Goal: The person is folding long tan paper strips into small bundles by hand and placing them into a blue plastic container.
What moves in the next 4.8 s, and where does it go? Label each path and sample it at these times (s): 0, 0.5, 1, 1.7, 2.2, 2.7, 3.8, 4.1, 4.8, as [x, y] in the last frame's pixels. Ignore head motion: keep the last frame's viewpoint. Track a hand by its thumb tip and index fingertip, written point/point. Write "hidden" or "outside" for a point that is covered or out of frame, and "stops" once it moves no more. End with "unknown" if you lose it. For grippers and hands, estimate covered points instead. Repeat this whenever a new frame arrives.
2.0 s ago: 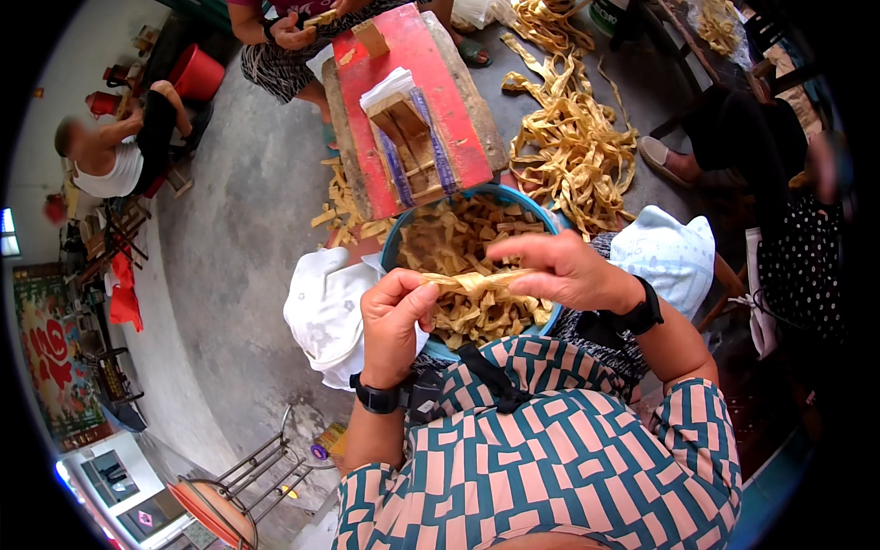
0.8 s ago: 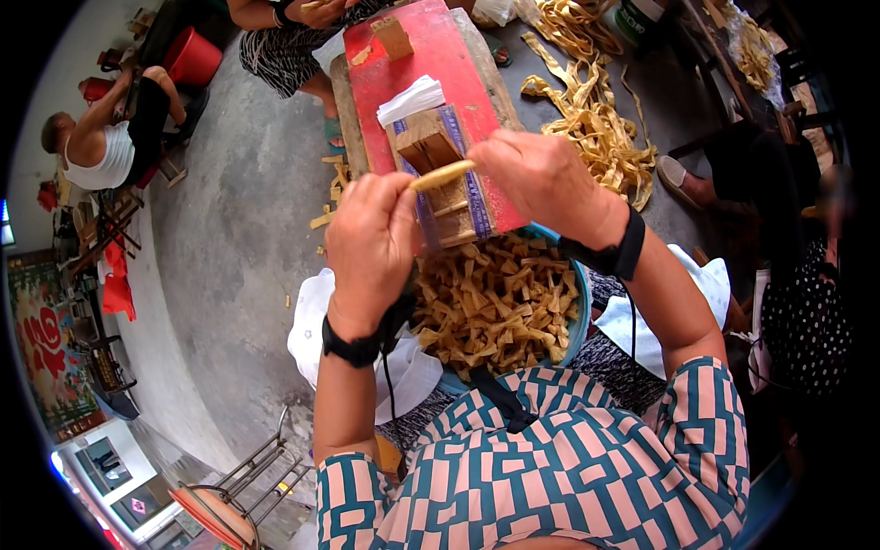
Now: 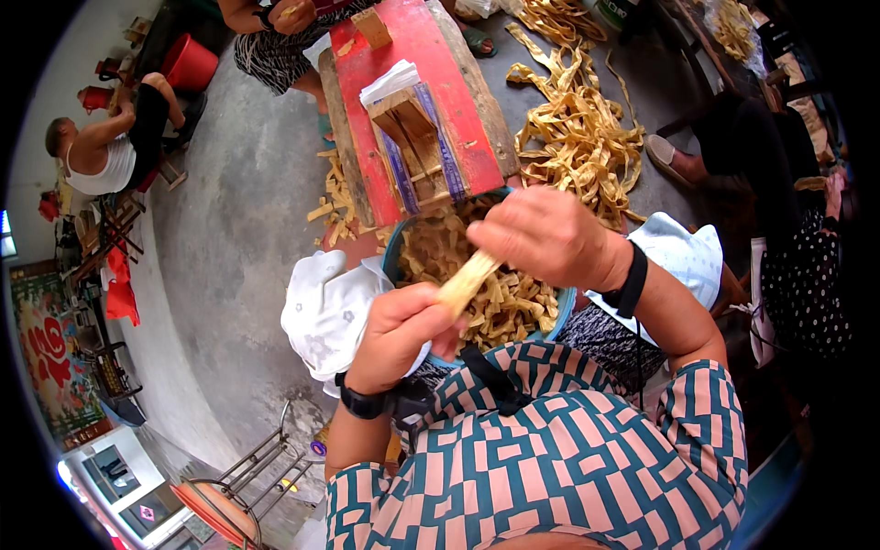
long tan paper strip: [467, 282] [485, 296] [497, 312] [496, 305] [493, 301] [482, 272] [492, 309] [441, 343] [510, 306]
left hand: [441, 308]/[458, 322] [495, 336]/[492, 324] [465, 316]/[478, 301] [491, 324]/[486, 323] [476, 313]/[469, 280] [456, 288]/[451, 279] [472, 330]/[476, 345] [443, 419]/[460, 398] [493, 342]/[506, 330]
right hand: [496, 250]/[480, 229] [498, 319]/[499, 332] [506, 314]/[498, 314] [499, 313]/[481, 283] [521, 307]/[526, 299] [519, 267]/[522, 264] [513, 272]/[495, 254] [513, 306]/[498, 298] [520, 313]/[509, 315]

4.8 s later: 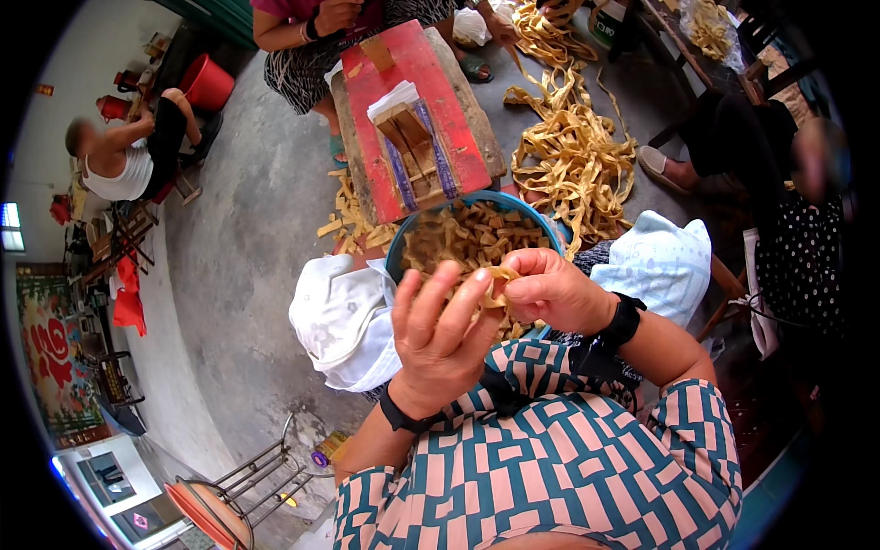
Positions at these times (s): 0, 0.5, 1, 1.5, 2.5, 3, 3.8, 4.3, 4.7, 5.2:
long tan paper strip: [495, 283] [490, 288] [476, 290] [462, 297] [486, 320] [482, 292] [419, 140] [471, 201] [464, 284] [455, 295]
left hand: [481, 319]/[492, 304] [486, 321]/[492, 313] [491, 307]/[480, 300] [427, 291]/[423, 293] [454, 323]/[461, 344] [451, 295]/[450, 280] [388, 158]/[389, 155] [402, 225]/[409, 217] [417, 318]/[432, 327] [472, 344]/[476, 325]
right hand: [505, 289]/[495, 292] [495, 295]/[485, 273] [482, 287]/[464, 263] [484, 301]/[471, 286] [512, 320]/[518, 313] [508, 297]/[522, 292] [455, 134]/[459, 130] [501, 187]/[481, 176] [502, 234]/[483, 216] [479, 320]/[473, 321]

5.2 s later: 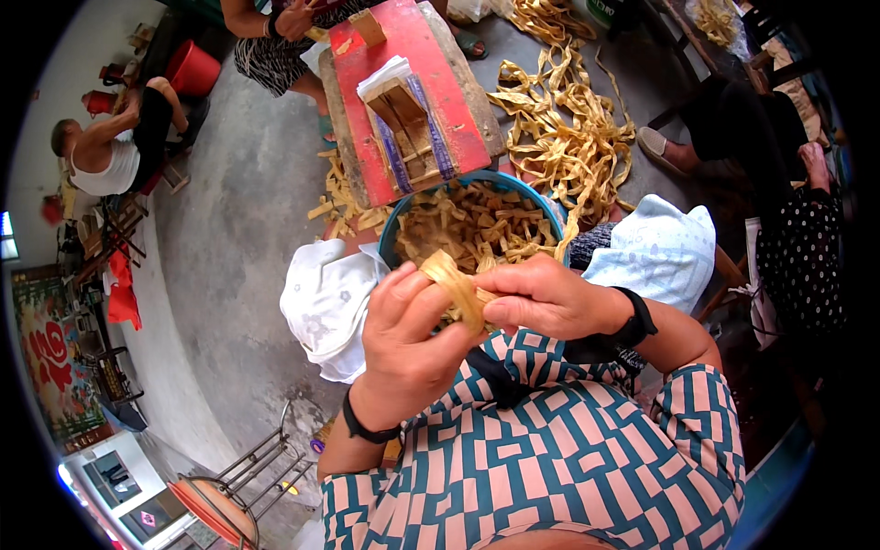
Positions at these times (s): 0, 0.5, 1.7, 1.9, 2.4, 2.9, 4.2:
long tan paper strip: [455, 285] [496, 296] [478, 274] [475, 281] [464, 283] [490, 323] [476, 275]
left hand: [474, 337]/[478, 318] [432, 294]/[443, 286] [483, 296]/[468, 287] [485, 297]/[476, 293] [419, 289]/[419, 289] [469, 332]/[466, 320] [477, 286]/[485, 300]
right hand: [482, 313]/[474, 313] [502, 280]/[498, 295] [489, 274]/[465, 246] [484, 284]/[462, 255] [502, 294]/[505, 283] [516, 322]/[521, 317] [487, 258]/[471, 241]

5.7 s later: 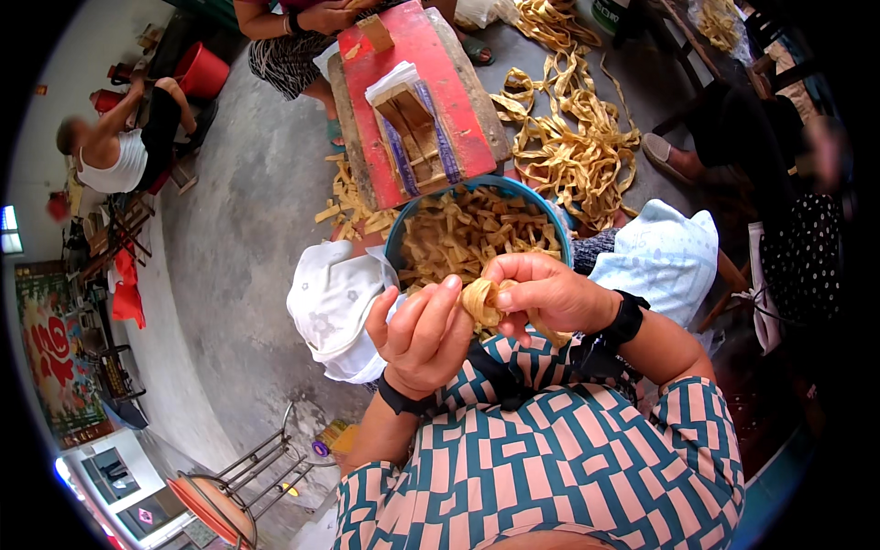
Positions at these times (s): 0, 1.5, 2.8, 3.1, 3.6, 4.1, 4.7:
long tan paper strip: [481, 300] [457, 288] [450, 174] [420, 136] [449, 252] [392, 282] [484, 258]
left hand: [454, 306]/[465, 297] [420, 284]/[414, 282] [418, 188]/[418, 182] [388, 147]/[389, 145] [429, 236]/[452, 238] [397, 335]/[408, 320] [470, 303]/[473, 295]
right hand: [492, 290]/[488, 293] [497, 297]/[484, 276] [486, 163]/[490, 160] [450, 131]/[459, 126] [481, 228]/[459, 213] [483, 285]/[466, 278] [492, 265]/[484, 272]

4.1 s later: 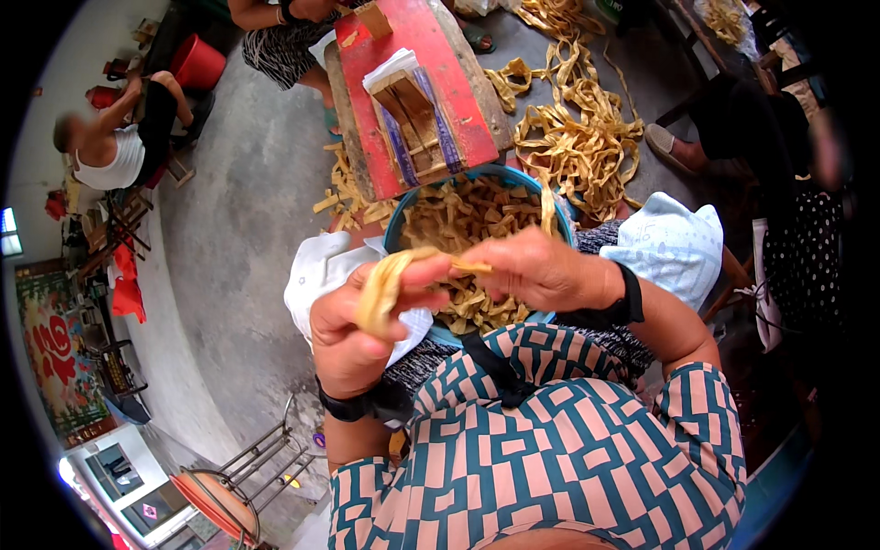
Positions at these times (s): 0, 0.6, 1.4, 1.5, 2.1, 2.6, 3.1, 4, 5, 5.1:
long tan paper strip: [389, 279] [485, 253] [489, 274] [482, 271] [477, 268] [469, 235] [447, 115] [419, 275] [489, 257] [486, 261]
left hand: [395, 338]/[405, 322] [471, 299]/[473, 291] [496, 292]/[484, 283] [494, 293]/[483, 291] [456, 279]/[454, 253] [445, 254]/[440, 241] [381, 150]/[378, 147] [428, 338]/[434, 322] [468, 297]/[478, 285] [485, 295]/[484, 284]
right hand: [484, 280]/[467, 274] [494, 260]/[485, 267] [490, 274]/[465, 245] [486, 276]/[465, 244] [512, 273]/[515, 265] [506, 230]/[514, 226] [472, 121]/[483, 119] [481, 271]/[477, 269] [493, 269]/[478, 251] [489, 269]/[471, 242]

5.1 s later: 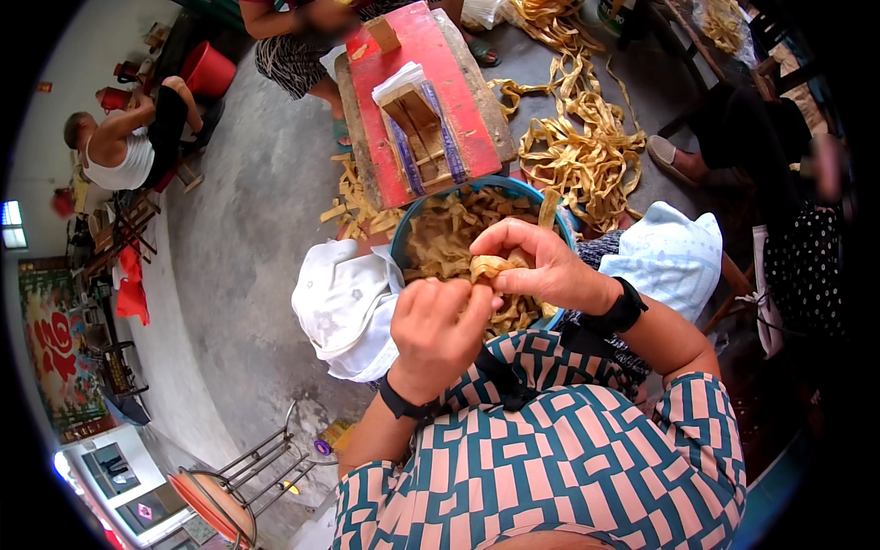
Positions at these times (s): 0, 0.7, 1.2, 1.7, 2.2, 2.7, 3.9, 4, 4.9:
long tan paper strip: [488, 268] [480, 282] [508, 326] [459, 215] [454, 233] [454, 257] [494, 315] [497, 320] [471, 117]
left hand: [488, 301]/[486, 290] [438, 281]/[442, 279] [485, 336]/[487, 323] [422, 234]/[427, 210] [446, 251]/[432, 229] [449, 278]/[444, 250] [487, 327]/[485, 311] [488, 334]/[486, 319] [381, 170]/[383, 167]
right hand: [492, 276]/[474, 250] [509, 284]/[506, 268] [537, 323]/[542, 319] [503, 223]/[496, 207] [474, 243]/[477, 232] [467, 281]/[467, 281] [506, 321]/[516, 317] [510, 327]/[518, 321] [490, 124]/[491, 123]

